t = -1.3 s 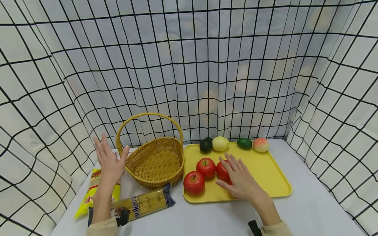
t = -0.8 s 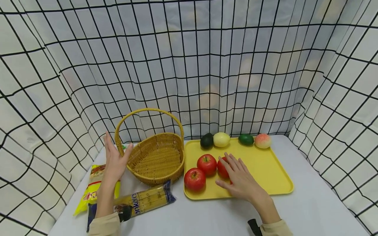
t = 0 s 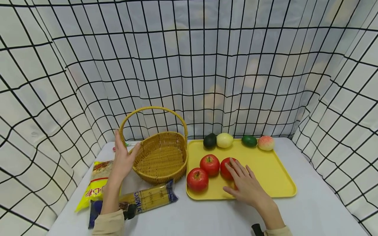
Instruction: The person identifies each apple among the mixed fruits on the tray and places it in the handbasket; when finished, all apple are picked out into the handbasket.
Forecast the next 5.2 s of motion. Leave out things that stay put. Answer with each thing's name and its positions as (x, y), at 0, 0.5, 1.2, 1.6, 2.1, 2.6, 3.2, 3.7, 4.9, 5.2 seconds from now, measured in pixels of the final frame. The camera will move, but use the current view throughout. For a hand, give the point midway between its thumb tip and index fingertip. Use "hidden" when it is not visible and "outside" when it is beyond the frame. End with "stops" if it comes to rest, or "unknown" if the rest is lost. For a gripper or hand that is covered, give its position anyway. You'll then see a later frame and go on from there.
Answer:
red apple: (243, 188) (243, 188) (251, 181) (257, 183) (236, 174) (192, 173) (153, 158) (148, 163) (149, 166) (150, 166)
right hand: (217, 175) (229, 176) (237, 180) (243, 180) (222, 172) (178, 171) (141, 159) (138, 161) (140, 164) (141, 164)

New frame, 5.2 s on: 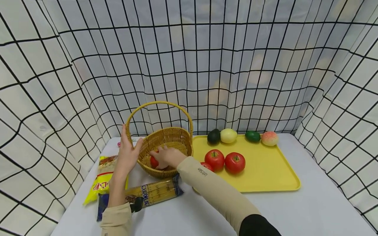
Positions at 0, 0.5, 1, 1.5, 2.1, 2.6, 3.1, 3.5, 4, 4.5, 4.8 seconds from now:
red apple: (155, 161) (161, 152) stops
red apple: (206, 167) (206, 167) (206, 167) (206, 167) (206, 167) (206, 167) (206, 167) (206, 167) (208, 178) (205, 180) (205, 182)
right hand: (146, 159) (147, 149) (147, 148) (147, 149) (166, 150) (197, 160) (196, 164) (193, 168) (192, 172) (188, 177) (189, 179)

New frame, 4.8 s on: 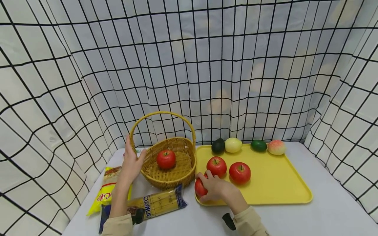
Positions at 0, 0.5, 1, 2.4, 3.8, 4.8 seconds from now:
red apple: (203, 187) (204, 190) (205, 190) (165, 157) (181, 159) (181, 159)
right hand: (192, 188) (193, 191) (195, 192) (158, 154) (168, 153) unknown

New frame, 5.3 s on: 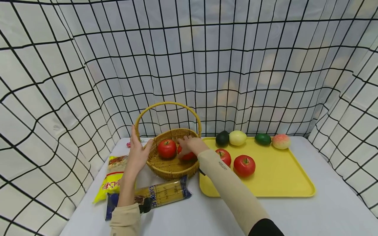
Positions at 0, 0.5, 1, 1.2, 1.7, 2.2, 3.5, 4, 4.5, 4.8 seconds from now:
red apple: (223, 157) (223, 157) (223, 157) (223, 157) (222, 162) (222, 164) (220, 170) (210, 170) (202, 168) (201, 166)
right hand: (171, 147) (188, 152) (200, 161) (201, 156) (204, 159) (206, 166) (205, 172) (196, 172) (188, 169) (186, 166)

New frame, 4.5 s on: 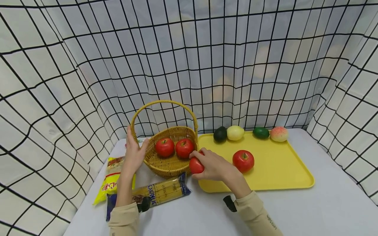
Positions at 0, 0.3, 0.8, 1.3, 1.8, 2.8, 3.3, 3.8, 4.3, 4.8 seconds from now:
red apple: (197, 165) (196, 163) (179, 152) (174, 131) (174, 131) (177, 141) (177, 141) (184, 140) stops
right hand: (185, 167) (182, 164) (167, 151) (164, 129) (165, 128) (169, 141) (168, 140) (169, 146) (197, 157) (229, 156)

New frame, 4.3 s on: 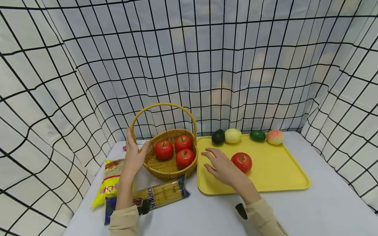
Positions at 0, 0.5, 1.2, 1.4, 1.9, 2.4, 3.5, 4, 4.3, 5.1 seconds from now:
red apple: (242, 163) (240, 162) (240, 163) (240, 163) (240, 169) (238, 174) (176, 159) (155, 137) (156, 134) (161, 131)
right hand: (196, 159) (228, 158) (228, 162) (229, 163) (229, 168) (226, 174) (164, 159) (145, 136) (146, 134) (151, 129)

